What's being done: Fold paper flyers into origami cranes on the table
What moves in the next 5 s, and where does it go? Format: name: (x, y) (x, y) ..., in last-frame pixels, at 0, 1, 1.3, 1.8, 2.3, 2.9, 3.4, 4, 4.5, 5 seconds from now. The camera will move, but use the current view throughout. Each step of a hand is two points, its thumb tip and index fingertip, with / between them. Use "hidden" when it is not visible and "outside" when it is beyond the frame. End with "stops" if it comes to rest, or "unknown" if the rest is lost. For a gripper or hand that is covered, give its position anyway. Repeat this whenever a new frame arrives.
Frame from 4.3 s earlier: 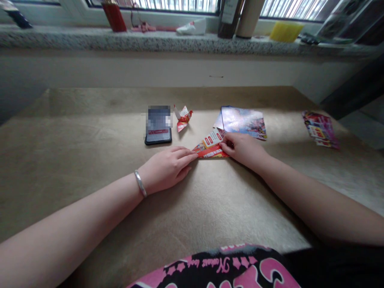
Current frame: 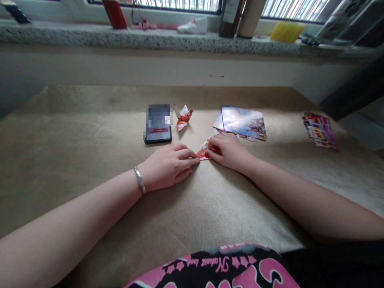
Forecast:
red and blue printed flyer: (205, 149) (208, 144) (208, 145) (209, 145) (210, 146) (213, 146) (207, 143) (207, 144) (210, 145) (211, 145)
left hand: (191, 169)/(201, 162) (192, 167)/(199, 163) (194, 167)/(201, 162) (189, 165)/(196, 164) (184, 165)/(195, 166) (183, 166)/(196, 165) (188, 169)/(194, 160) stops
right hand: (206, 152)/(212, 153) (209, 160)/(204, 161) (208, 160)/(204, 162) (211, 160)/(205, 162) (215, 159)/(212, 163) (224, 157)/(221, 163) (210, 158)/(207, 160) (213, 157)/(209, 161) (222, 156)/(219, 161) (228, 157)/(224, 162)

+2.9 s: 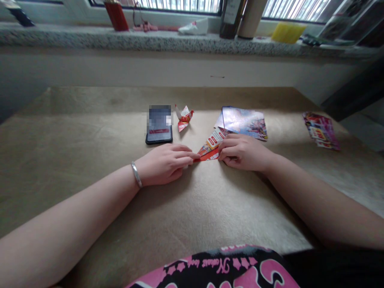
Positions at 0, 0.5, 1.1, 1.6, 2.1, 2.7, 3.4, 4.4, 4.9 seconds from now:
red and blue printed flyer: (213, 146) (208, 143) (208, 144) (211, 145) (211, 145) (212, 146) (213, 146) (206, 148) (204, 152)
left hand: (183, 166)/(196, 165) (188, 169)/(194, 160) (188, 166)/(197, 158) (188, 166)/(198, 158) (188, 167)/(197, 159) (186, 166)/(197, 159) (186, 165)/(192, 162) (190, 165)/(201, 155) (193, 169)/(203, 163)
right hand: (225, 157)/(221, 163) (211, 158)/(208, 161) (213, 157)/(210, 161) (222, 156)/(219, 161) (229, 157)/(224, 162) (236, 157)/(232, 162) (238, 158)/(234, 164) (219, 157)/(212, 150) (218, 147)/(213, 145)

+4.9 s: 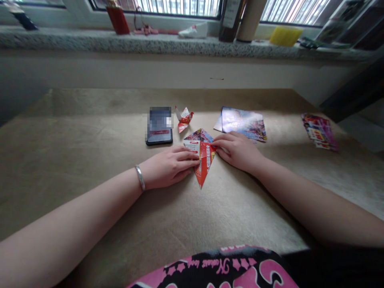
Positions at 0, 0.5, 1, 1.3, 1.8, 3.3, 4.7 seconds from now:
left hand: (191, 170)/(202, 165) (191, 170)/(204, 162) (191, 170)/(204, 162) (191, 171)/(204, 162) (191, 170)/(202, 163) (189, 164)/(196, 159) (179, 160)/(176, 162)
right hand: (216, 149)/(211, 147) (211, 153)/(208, 140) (220, 140)/(220, 144) (219, 149)/(220, 151) (215, 164)/(211, 156) (214, 173)/(205, 146) (229, 155)/(224, 159)

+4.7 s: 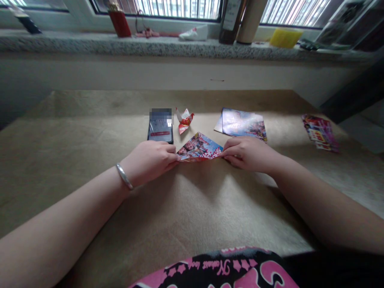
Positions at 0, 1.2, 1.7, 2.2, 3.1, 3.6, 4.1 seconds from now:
red and blue printed flyer: (200, 150) (201, 148) (200, 146) (200, 151) (194, 150) (194, 146) (193, 145)
left hand: (177, 161)/(174, 163) (177, 156)/(172, 156) (178, 156)/(178, 158) (179, 160)/(183, 160) (181, 165)/(183, 164) (189, 169)/(185, 164) (190, 169)/(185, 169)
right hand: (227, 156)/(222, 160) (225, 152)/(222, 149) (225, 154)/(223, 156) (222, 158)/(219, 161) (216, 165)/(211, 165) (215, 159)/(212, 161) (214, 160)/(213, 162)

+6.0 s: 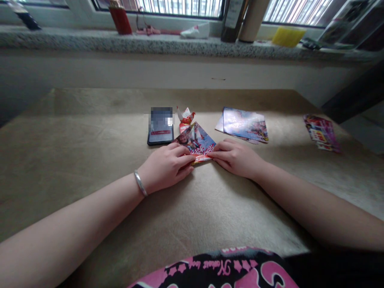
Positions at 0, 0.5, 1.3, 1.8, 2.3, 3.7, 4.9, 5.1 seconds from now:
left hand: (193, 167)/(196, 161) (193, 165)/(198, 159) (192, 165)/(195, 159) (194, 165)/(197, 157) (194, 170)/(200, 156) (199, 179)/(206, 158) (199, 177)/(206, 161) (199, 177)/(205, 162)
right hand: (214, 160)/(207, 158) (215, 159)/(209, 158) (215, 158)/(208, 157) (214, 158)/(208, 157) (214, 157)/(207, 157) (216, 158)/(207, 160) (223, 158)/(212, 161) (225, 156)/(214, 161)

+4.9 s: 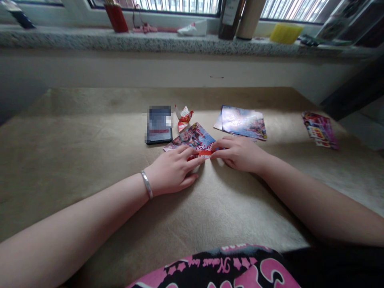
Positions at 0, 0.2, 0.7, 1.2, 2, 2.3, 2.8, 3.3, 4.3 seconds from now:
left hand: (199, 175)/(205, 160) (199, 175)/(205, 160) (198, 175)/(204, 161) (197, 176)/(204, 161) (198, 176)/(205, 160) (198, 175)/(208, 159) (199, 172)/(206, 160) (189, 172)/(196, 167) (179, 170)/(185, 174)
right hand: (222, 156)/(211, 159) (224, 154)/(213, 159) (229, 151)/(222, 158) (235, 149)/(230, 157) (223, 156)/(213, 159) (218, 160)/(204, 162) (217, 159)/(205, 161) (219, 159)/(208, 162) (219, 161)/(210, 162)

